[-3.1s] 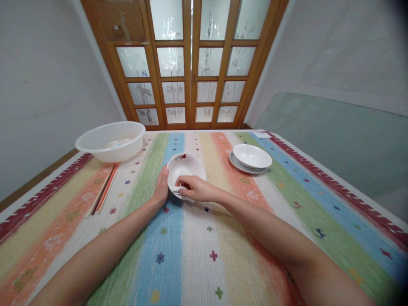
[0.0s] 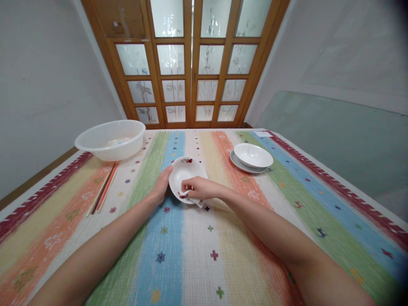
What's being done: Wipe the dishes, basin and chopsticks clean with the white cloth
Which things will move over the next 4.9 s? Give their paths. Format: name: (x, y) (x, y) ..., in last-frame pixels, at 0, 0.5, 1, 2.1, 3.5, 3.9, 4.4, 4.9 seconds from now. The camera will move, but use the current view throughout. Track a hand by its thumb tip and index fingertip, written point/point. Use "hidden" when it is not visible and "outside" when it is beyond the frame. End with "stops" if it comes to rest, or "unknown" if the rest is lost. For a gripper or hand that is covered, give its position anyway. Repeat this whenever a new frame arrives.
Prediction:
white bowl with red flower pattern: hidden (194, 185) (195, 186) (198, 182) (195, 183) (187, 174) (190, 174) (183, 168)
white cloth: (185, 194) (189, 170) (188, 171) (194, 164) (184, 173) (190, 181) (186, 179) (196, 161)
right hand: (188, 195)/(184, 194) (192, 174)/(190, 174) (191, 176)/(191, 176) (197, 166)/(193, 161) (187, 177)/(185, 177) (192, 181)/(189, 184) (191, 180)/(186, 179) (199, 159)/(200, 155)

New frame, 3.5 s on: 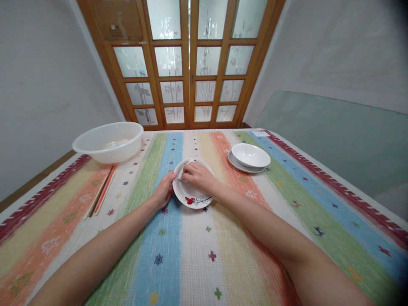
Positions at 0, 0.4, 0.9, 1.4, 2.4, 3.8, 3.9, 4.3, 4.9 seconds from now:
white bowl with red flower pattern: (193, 184) (185, 174) (188, 175) (180, 169) (175, 167) (189, 164) (190, 164) (184, 163) (184, 164)
white cloth: (182, 173) (188, 182) (183, 179) (194, 162) hidden hidden hidden (212, 154) (203, 152)
left hand: (177, 173)/(182, 172) (169, 169)/(174, 169) (172, 170)/(176, 168) (161, 165)/(168, 163) (156, 167)/(163, 163) (165, 162)/(170, 164) (169, 165)/(170, 166) (166, 161)/(167, 164) (168, 164)/(168, 163)
right hand: (184, 178)/(183, 178) (190, 182)/(187, 184) (189, 181)/(184, 180) (196, 160)/(197, 155) unknown

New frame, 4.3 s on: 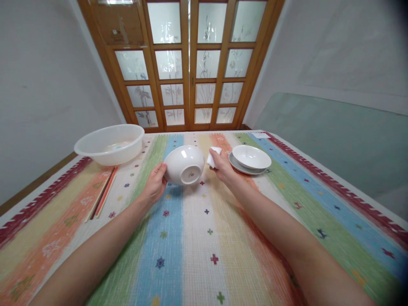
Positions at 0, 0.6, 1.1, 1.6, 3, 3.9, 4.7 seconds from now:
white bowl with red flower pattern: (185, 165) (185, 166) (187, 168) (186, 170) (177, 166) (174, 163) (174, 165)
white cloth: (213, 156) (204, 154) (198, 155) (188, 158) (173, 183) (184, 172) (191, 170)
left hand: (167, 164)/(168, 167) (169, 167)/(169, 165) (173, 169)/(177, 168) (176, 172)/(180, 170) (169, 168)/(168, 165) (157, 163)/(159, 158) (154, 161)/(157, 159)
right hand: (210, 149)/(212, 151) (206, 155)/(205, 160) (201, 156)/(197, 155) (193, 164)/(186, 158) (179, 186)/(177, 185) (190, 176)/(185, 175) (195, 174)/(191, 172)

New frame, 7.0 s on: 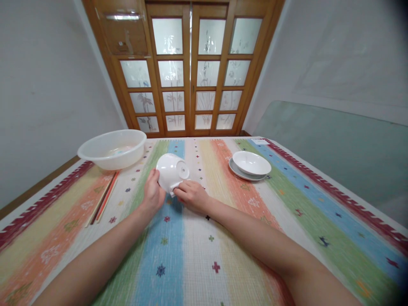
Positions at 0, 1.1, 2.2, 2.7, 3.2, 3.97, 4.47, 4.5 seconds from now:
white bowl with red flower pattern: (172, 172) (177, 173) (175, 174) (175, 174) (179, 178) (178, 173) (186, 182) (187, 183)
white cloth: (173, 189) (182, 180) (189, 173) (196, 165) hidden hidden (190, 174) (190, 174)
left hand: (160, 168)/(160, 168) (162, 169)/(163, 169) (160, 168)/(162, 168) (157, 167)/(159, 167) (160, 168)/(159, 170) (165, 171)/(171, 170) (174, 177)/(177, 173) (175, 178)/(177, 173)
right hand: (177, 194)/(177, 195) (188, 181)/(183, 180) (192, 176)/(188, 175) (202, 168)/(199, 168) unknown

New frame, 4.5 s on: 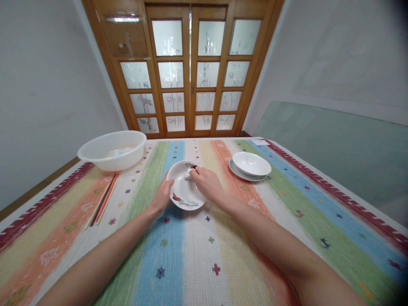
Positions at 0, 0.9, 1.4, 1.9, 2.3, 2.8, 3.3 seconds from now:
white bowl with red flower pattern: (187, 184) (187, 186) (189, 188) (186, 185) (183, 182) (191, 187) (170, 174)
white cloth: (189, 175) (187, 181) (189, 170) (175, 193) (195, 180) (175, 193) (198, 175)
right hand: (194, 178)/(192, 178) (192, 185)/(189, 183) (195, 177)/(192, 175) (179, 198)/(176, 199) (199, 181)/(197, 179) (179, 197)/(175, 197) (202, 179)/(200, 177)

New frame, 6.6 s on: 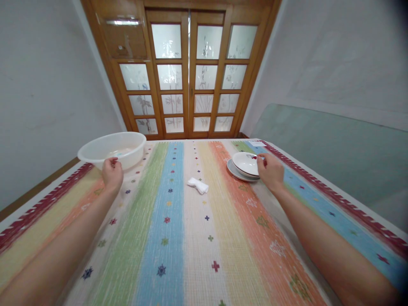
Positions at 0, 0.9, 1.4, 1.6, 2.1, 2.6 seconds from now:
white cloth: (198, 185) (194, 178) (196, 176) (195, 174) (206, 169) (209, 163)
translucent white plastic basin: (113, 150) (113, 152) (146, 152) (152, 149) (169, 147) (182, 165)
left hand: (118, 163)/(118, 159) (125, 160)/(123, 159) (147, 159)/(148, 158) (146, 157)/(147, 156) (145, 158)/(147, 157) (158, 174)/(160, 170)
right hand: (259, 158)/(258, 156) (198, 183)/(197, 182) (199, 179)/(198, 179) (196, 179)/(197, 178) (208, 170)/(210, 170) (210, 168)/(209, 164)

